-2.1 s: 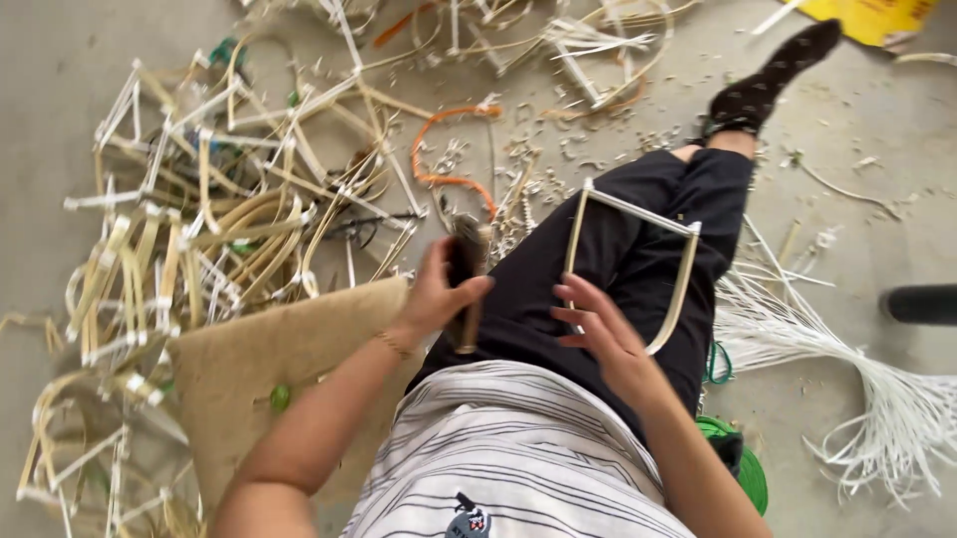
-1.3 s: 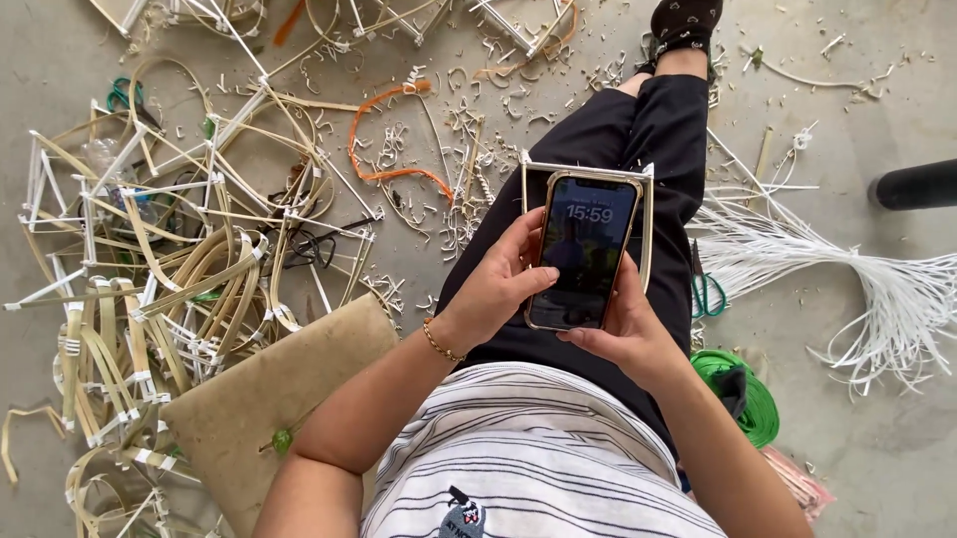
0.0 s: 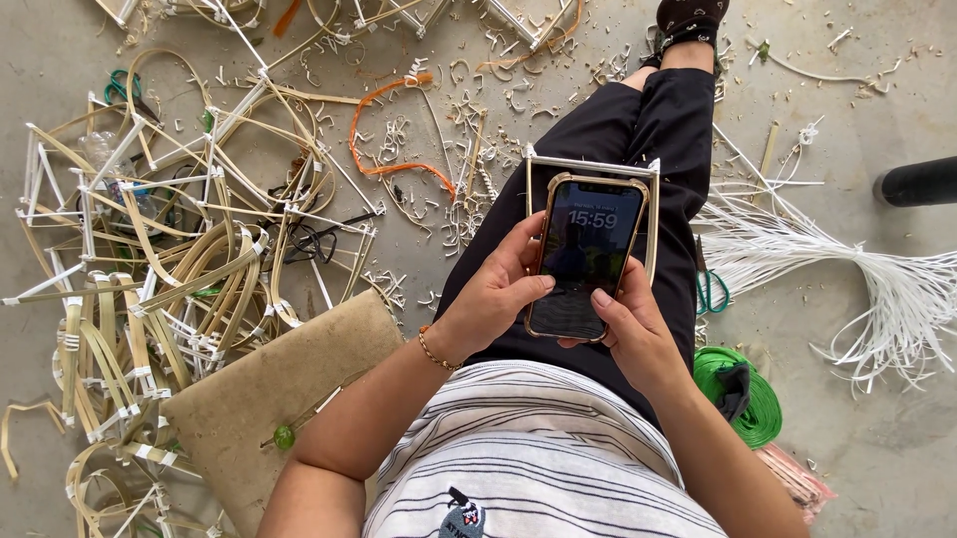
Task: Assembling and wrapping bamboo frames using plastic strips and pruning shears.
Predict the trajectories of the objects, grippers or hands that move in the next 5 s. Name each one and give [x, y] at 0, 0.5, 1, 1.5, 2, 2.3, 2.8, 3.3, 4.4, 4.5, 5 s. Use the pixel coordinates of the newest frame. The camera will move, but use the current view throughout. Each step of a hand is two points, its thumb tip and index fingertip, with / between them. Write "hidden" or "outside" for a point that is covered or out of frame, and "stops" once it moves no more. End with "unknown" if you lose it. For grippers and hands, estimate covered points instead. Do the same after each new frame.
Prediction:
smartphone with gold-edged case: [586, 259] [584, 262] [584, 268] [578, 271] [577, 272] [577, 273] [578, 275] [575, 279] stops
left hand: [550, 282]/[558, 213] [549, 283]/[558, 216] [544, 281]/[560, 224] [551, 283]/[556, 226] [551, 274]/[555, 230] [546, 274]/[556, 235] [545, 276]/[556, 236] [544, 277]/[555, 245] [554, 279]/[555, 248] [555, 277]/[555, 248] [546, 261]/[557, 248]
right hand: [601, 293]/[595, 256] [604, 290]/[592, 262] [603, 299]/[592, 269] [597, 302]/[588, 270] [595, 305]/[587, 268] [589, 319]/[587, 271] [588, 329]/[587, 271] [587, 332]/[585, 275] [586, 335]/[585, 279] [581, 340]/[585, 277] [584, 331]/[597, 263]

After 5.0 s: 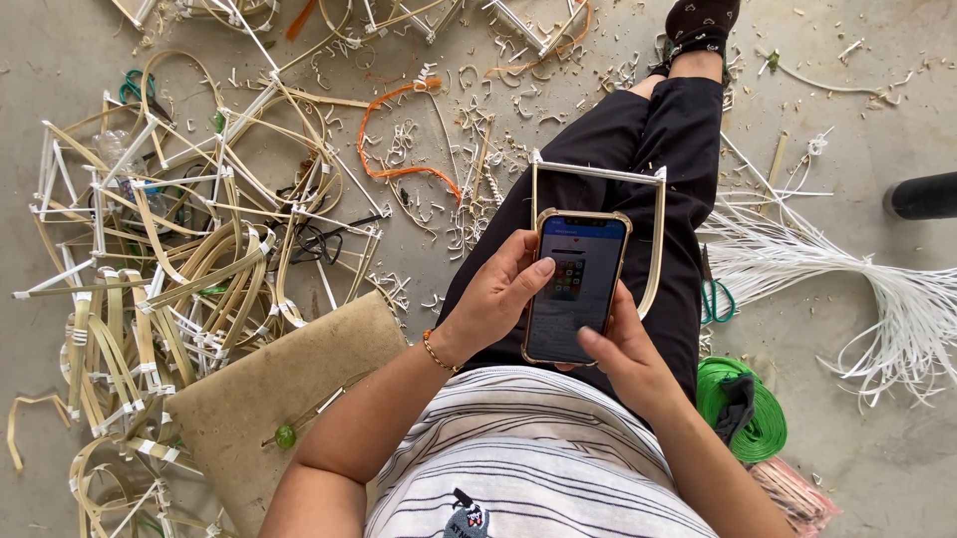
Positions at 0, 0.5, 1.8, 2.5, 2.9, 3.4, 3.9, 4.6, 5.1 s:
smartphone with gold-edged case: [576, 288] [577, 282] [577, 279] [579, 282] [576, 288] [574, 289] [571, 283] [583, 279] [599, 279]
left hand: [547, 265]/[558, 253] [563, 295]/[557, 236] [574, 294]/[554, 229] [567, 290]/[560, 232] [552, 241]/[567, 232] [544, 234]/[566, 234] [584, 256]/[566, 223] [586, 245]/[576, 221] [560, 308]/[576, 265]
right hand: [584, 336]/[597, 268] [601, 313]/[589, 274] [567, 337]/[587, 276] [579, 346]/[594, 273] [577, 354]/[589, 280] [576, 354]/[586, 282] [568, 352]/[583, 281] [579, 345]/[593, 277] [598, 345]/[608, 272]

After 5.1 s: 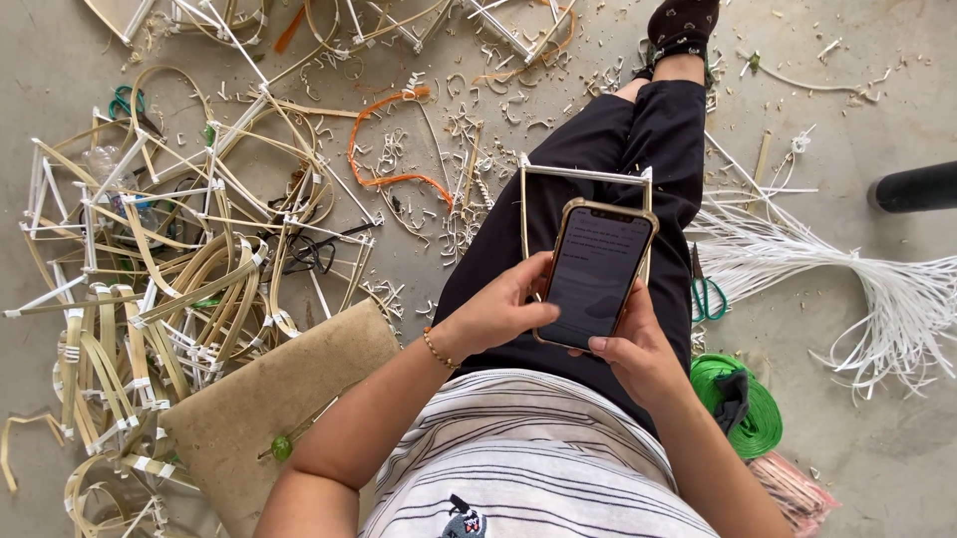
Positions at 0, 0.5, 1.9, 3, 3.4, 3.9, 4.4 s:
smartphone with gold-edged case: [595, 278] [604, 273] [602, 277] [581, 300] stops
left hand: [557, 308]/[572, 265] [553, 327]/[576, 257] [574, 337]/[578, 262] [551, 272]/[567, 227] [552, 276]/[567, 222] [547, 287]/[565, 219] [546, 294]/[562, 211]
right hand: [595, 344]/[605, 271] [596, 334]/[609, 267] [602, 340]/[612, 273] [584, 361]/[591, 287] [571, 365]/[589, 290] stops

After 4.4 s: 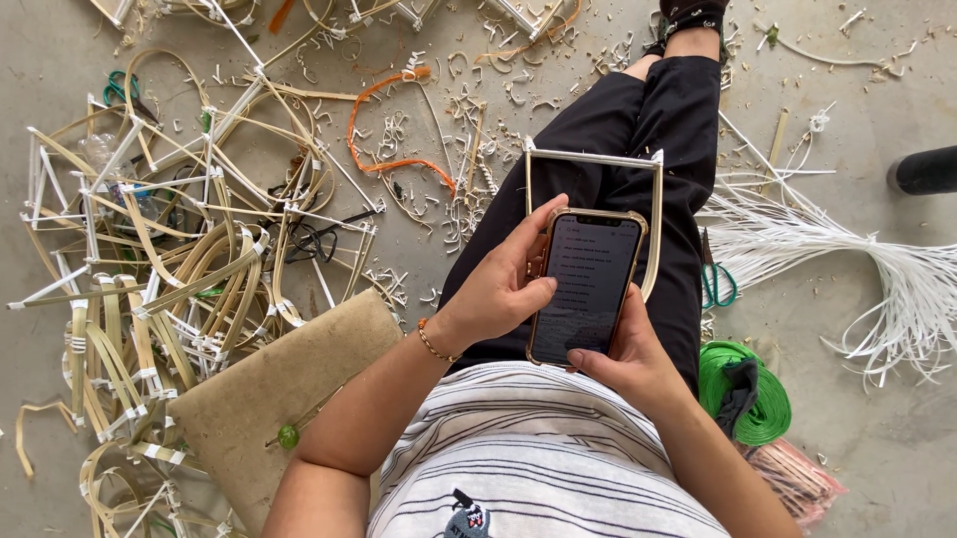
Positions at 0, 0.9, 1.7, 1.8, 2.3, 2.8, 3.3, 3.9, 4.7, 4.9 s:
smartphone with gold-edged case: [586, 290] [601, 280] [602, 278] [602, 278] [602, 273] [606, 275] [605, 275] [597, 285] [584, 288] [596, 289]
left hand: [549, 285]/[565, 200] [546, 328]/[570, 249] [546, 326]/[570, 245] [546, 327]/[568, 245] [556, 318]/[566, 238] [553, 325]/[567, 235] [557, 323]/[567, 236] [562, 291]/[575, 228] [573, 258]/[574, 222] [579, 259]/[586, 211]
right hand: [573, 355]/[591, 281] [600, 350]/[610, 270] [608, 343]/[607, 272] [607, 342]/[607, 272] [588, 341]/[607, 266] [590, 344]/[612, 264] [607, 327]/[612, 261] [595, 349]/[606, 275] [587, 351]/[596, 281] [594, 346]/[605, 277]

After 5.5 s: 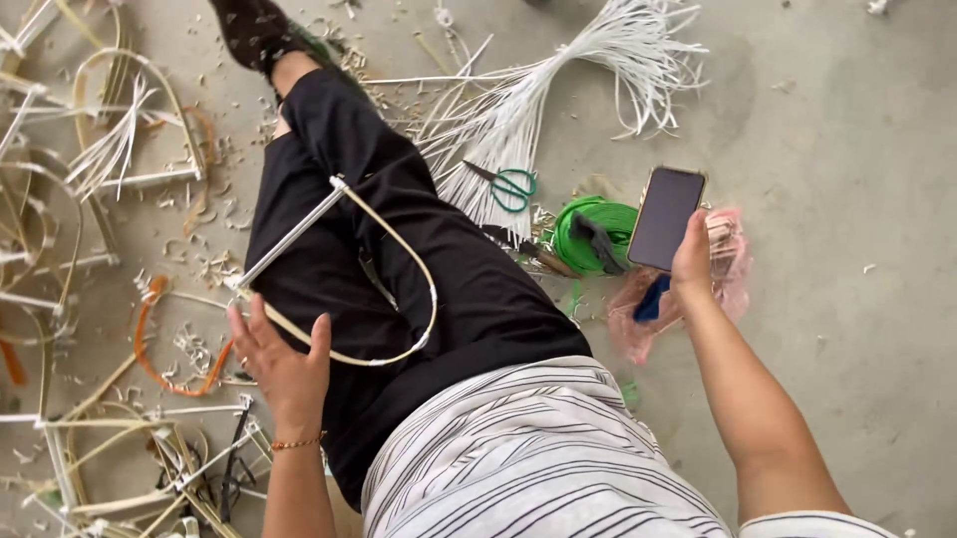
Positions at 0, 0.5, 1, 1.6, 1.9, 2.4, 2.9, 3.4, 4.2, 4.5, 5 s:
smartphone with gold-edged case: [667, 218] [655, 247] [649, 220] [641, 204] [640, 207] [641, 210] [639, 208] [636, 207] [554, 215] [374, 317] [261, 405]
U-shaped bamboo frame with white crossbar: [347, 281] [335, 292] [330, 310] [332, 308] [327, 310] [326, 306] [324, 301] [325, 300] [328, 273] stops
left hand: [326, 320]/[257, 296] [312, 346]/[259, 333] [300, 359]/[259, 335] [288, 366]/[240, 348] [285, 372]/[237, 355] [292, 370]/[247, 356] [296, 368]/[254, 355] [293, 367]/[255, 358] [371, 309]/[355, 273] [345, 301]/[377, 280] [255, 375]/[287, 349]
right hand: [705, 213]/[684, 206] [688, 242]/[671, 237] [683, 224]/[653, 209] [667, 213]/[648, 198] [655, 222]/[647, 201] [649, 222]/[646, 192] [647, 215]/[644, 187] [642, 211]/[641, 187] [581, 212]/[563, 179] [438, 277]/[402, 249] [321, 338]/[316, 328]

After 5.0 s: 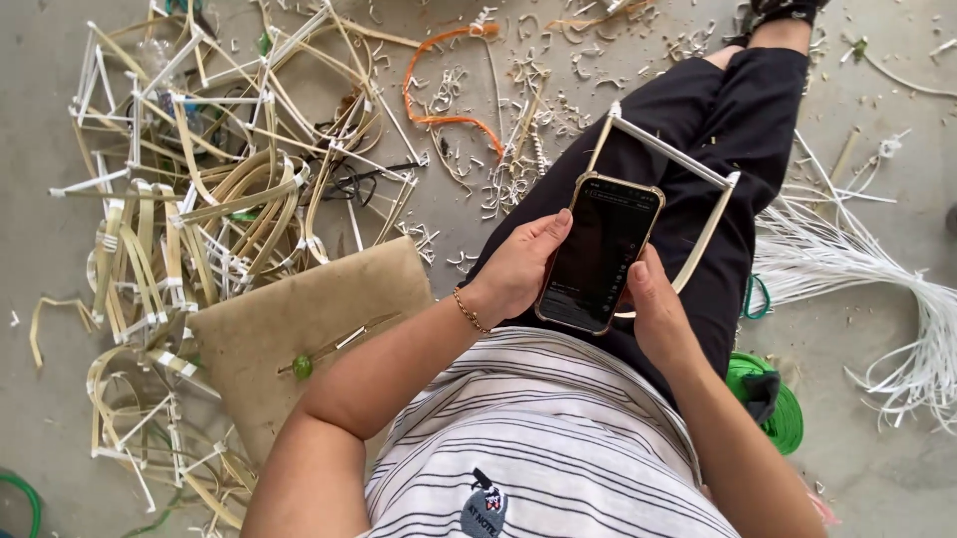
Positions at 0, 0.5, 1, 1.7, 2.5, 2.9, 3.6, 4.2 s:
smartphone with gold-edged case: [600, 254] [344, 336] [360, 342] [360, 320] [362, 324] [360, 324] [360, 336] [360, 336]
U-shaped bamboo frame with white crossbar: [652, 217] [652, 217] [652, 217] [652, 217] [652, 217] [652, 217] [652, 217] [644, 260]
left hand: [562, 213]/[594, 228] [336, 307]/[351, 315] [337, 329]/[342, 323] [392, 319]/[338, 308] [391, 320]/[341, 316] [390, 319]/[339, 316] [432, 248]/[408, 230] [599, 177]/[596, 149]
right hand: [645, 263]/[613, 240] [775, 240]/[755, 227] [745, 253]/[731, 243] [773, 252]/[758, 251] [766, 264]/[749, 260] [750, 268]/[735, 267] [726, 287]/[715, 276] [712, 279]/[717, 252]

